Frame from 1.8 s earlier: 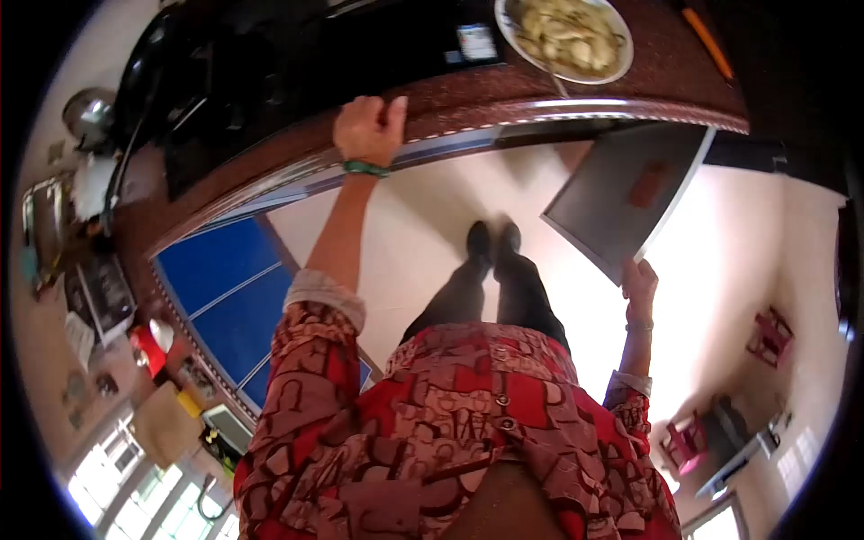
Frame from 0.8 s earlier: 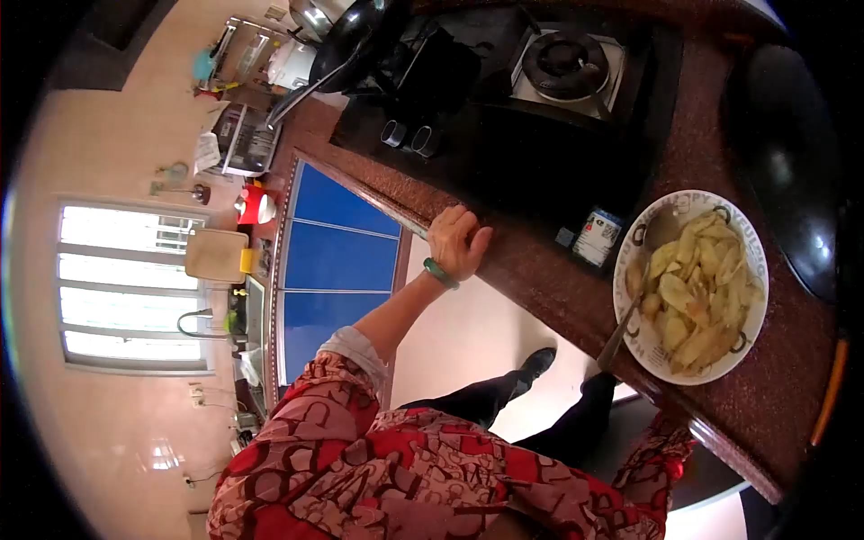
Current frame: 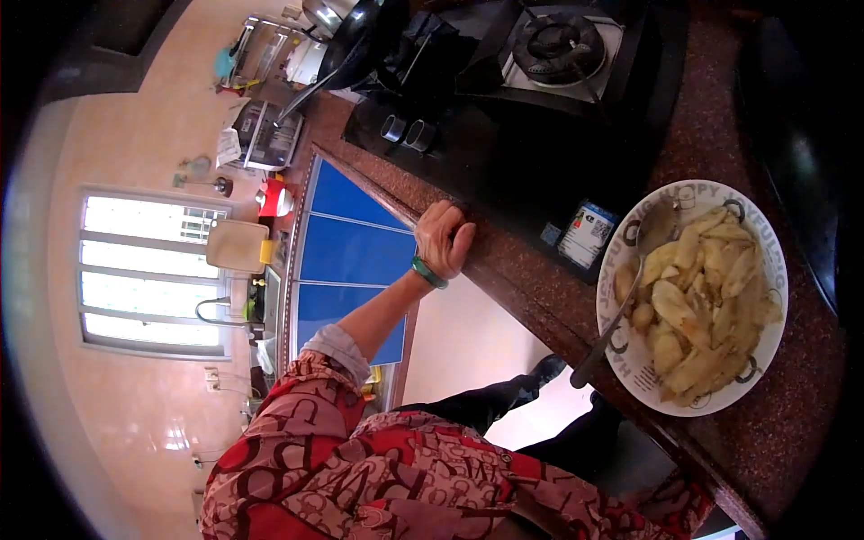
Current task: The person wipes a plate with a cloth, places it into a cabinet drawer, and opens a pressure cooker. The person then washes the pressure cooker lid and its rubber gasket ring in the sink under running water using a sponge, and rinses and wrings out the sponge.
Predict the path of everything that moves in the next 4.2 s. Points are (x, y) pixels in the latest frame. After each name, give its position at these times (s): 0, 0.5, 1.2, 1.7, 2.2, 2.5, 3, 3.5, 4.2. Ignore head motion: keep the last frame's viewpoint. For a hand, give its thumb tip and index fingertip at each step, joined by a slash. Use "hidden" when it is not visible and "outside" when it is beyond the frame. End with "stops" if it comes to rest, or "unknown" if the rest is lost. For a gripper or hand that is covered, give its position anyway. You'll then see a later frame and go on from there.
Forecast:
blue cabinet door with grey inner side: (637, 463) (637, 463) (637, 463) (637, 463) (637, 463) (637, 463) (626, 481) (561, 425) (330, 291)
left hand: (469, 224)/(458, 229) (471, 222)/(460, 227) (472, 222)/(462, 227) (471, 222)/(460, 229) (474, 227)/(456, 230) (469, 234)/(449, 234) (434, 235)/(431, 232) (381, 408)/(384, 409) (299, 325)/(307, 335)
right hand: (673, 399)/(675, 385) (671, 400)/(673, 387) (666, 395)/(669, 382) (661, 390)/(665, 376) (650, 370)/(654, 355) (578, 355)/(583, 338) outside (567, 437)/(595, 418) (329, 260)/(337, 258)

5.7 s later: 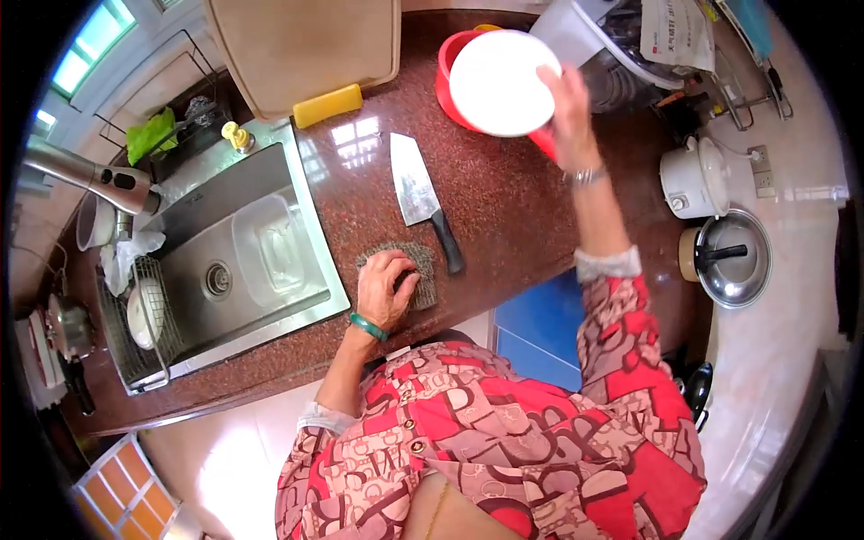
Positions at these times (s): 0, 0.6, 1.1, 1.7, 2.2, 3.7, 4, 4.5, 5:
small white bowl: (504, 82) (476, 44) (481, 50) stops
dark grey-green dishcloth: (405, 273) (401, 271) (396, 267) (293, 299) (205, 343) (192, 297) (200, 294) (192, 345) (197, 358)
kitchen knife with black handle: (423, 197) (423, 197) (423, 197) (420, 192) (285, 263) (205, 293) (201, 307) (152, 328) (107, 373)
left hand: (413, 277)/(410, 268) (413, 274)/(405, 265) (402, 295)/(403, 271) (261, 314)/(256, 300) (198, 370)/(187, 353) (166, 302)/(162, 295) (162, 301)/(165, 290) (166, 357)/(161, 350) (181, 375)/(174, 367)
right hand: (543, 69)/(537, 65) (465, 56)/(478, 29) (469, 30)/(478, 7) (435, 253)/(460, 238) (303, 331)/(305, 313) (233, 317)/(238, 321) (236, 325)/(244, 333) (185, 344)/(187, 333) (118, 365)/(116, 361)

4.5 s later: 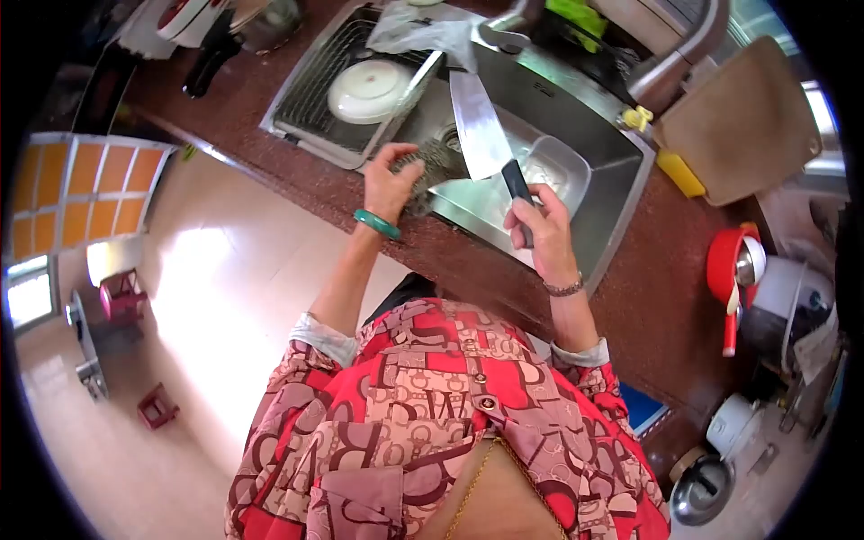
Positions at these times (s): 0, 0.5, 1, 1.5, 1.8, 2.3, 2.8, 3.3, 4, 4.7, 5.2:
dark grey-green dishcloth: (425, 175) (409, 184) (392, 193) (376, 202) stops
kitchen knife with black handle: (489, 146) (395, 106) (321, 108) (298, 128) (297, 118) (301, 114) (308, 99) (284, 100) (291, 98) stops
deep white plate with pale blue rim: (373, 92) (373, 92) (373, 92) (373, 92) (369, 91) (399, 99) (389, 73) (385, 87) (502, 182) (549, 268) (545, 259)
left hand: (421, 165)/(417, 151) (425, 197)/(431, 185) (371, 225)/(384, 207) (267, 169)/(251, 159) (269, 110)/(258, 99) (269, 104)/(263, 95) (266, 99)/(261, 89) (239, 96)/(229, 89) (438, 204)/(431, 180) (514, 285)/(489, 273) (474, 256)/(486, 210)
right hand: (519, 205)/(514, 193) (400, 113)/(386, 105) (289, 103)/(292, 103) (263, 106)/(270, 105) (317, 79)/(336, 86) (373, 100)/(383, 116) (380, 43)/(377, 48) (359, 71)/(362, 66) (512, 264)/(503, 247) (511, 413)/(541, 379) (564, 344)/(564, 314)

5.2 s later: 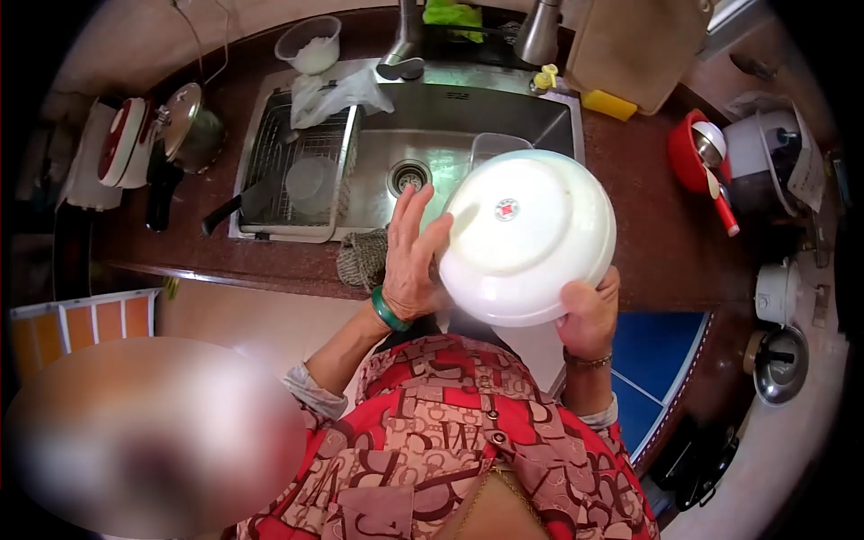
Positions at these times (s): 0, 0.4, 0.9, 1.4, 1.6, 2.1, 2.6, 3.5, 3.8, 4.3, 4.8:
deep white plate with pale blue rim: (525, 238) (487, 226) (358, 273) (179, 359) (147, 366) (97, 333) (70, 298) (62, 266) (59, 262) (67, 270) (61, 277)
left hand: (460, 261)/(448, 215) (397, 206)/(433, 202) (278, 304)/(314, 269) (182, 391)/(185, 370) (151, 399)/(152, 383) (103, 355)/(106, 347) (77, 320)/(79, 311) (67, 271)/(71, 259) (68, 266)/(69, 259) (82, 285)/(83, 281) (65, 275)/(68, 269)
right hand: (569, 291)/(557, 267) (530, 293)/(519, 278) (439, 314)/(433, 305) (195, 360)/(204, 360) (160, 354)/(170, 360) (59, 238)/(61, 229) unknown

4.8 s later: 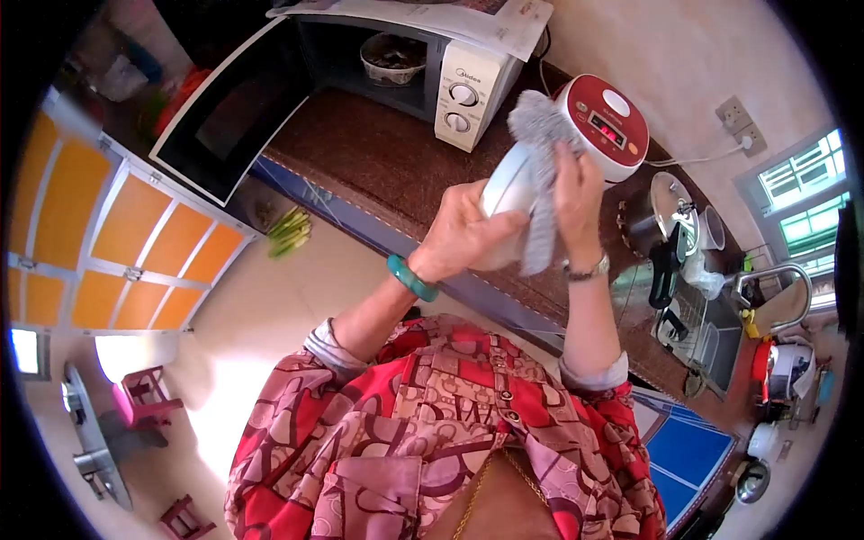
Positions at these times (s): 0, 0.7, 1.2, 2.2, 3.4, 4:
deep white plate with pale blue rim: (510, 205) (551, 176) (554, 170) (547, 217) (683, 330) (679, 465)
light grey towel: (543, 169) (589, 194) (552, 244) (590, 234) hidden (706, 372)
left hand: (523, 215)/(522, 207) (534, 173)/(538, 151) (551, 168)/(538, 139) (537, 224)/(542, 211) (688, 318)/(682, 283) (661, 469)/(664, 470)
right hand: (559, 145)/(556, 138) (615, 164)/(617, 149) (558, 244)/(555, 228) (615, 213)/(609, 213) (697, 375)/(687, 359) (676, 494)/(669, 477)

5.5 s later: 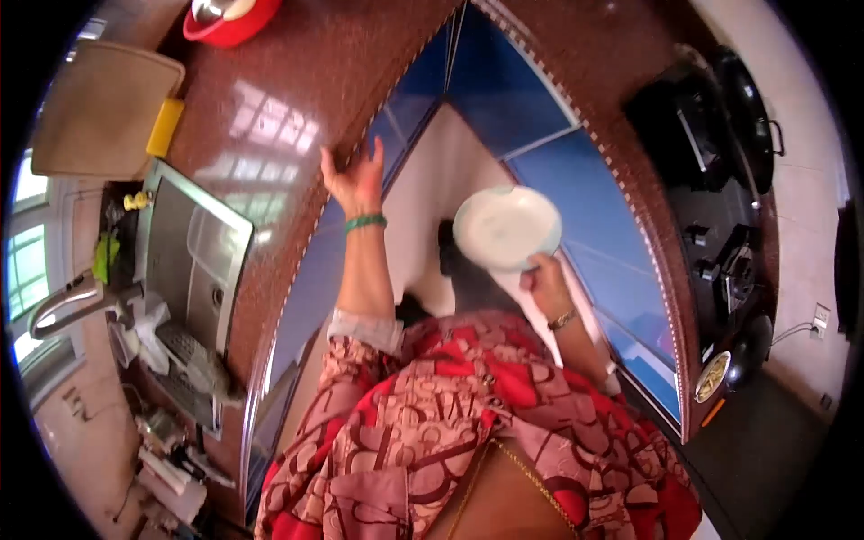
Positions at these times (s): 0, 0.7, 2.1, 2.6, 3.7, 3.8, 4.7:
deep white plate with pale blue rim: (508, 228) (529, 227) (358, 158) hidden hidden hidden hidden
blue cabinet door with silver edge: (382, 142) (382, 195) (347, 356) (416, 333) (477, 345) (476, 342) (489, 142)
left hand: (322, 148)/(333, 131) (383, 204)/(387, 211) (374, 304)/(356, 303) (377, 292)/(372, 289) (398, 305)/(390, 299) (399, 303)/(391, 299) (402, 171)/(398, 165)
right hand: (534, 250)/(524, 256) (548, 248)/(545, 251) (359, 165)/(352, 165) (326, 147)/(323, 144) (429, 167)/(427, 167) (429, 167)/(427, 166) (536, 201)/(535, 213)

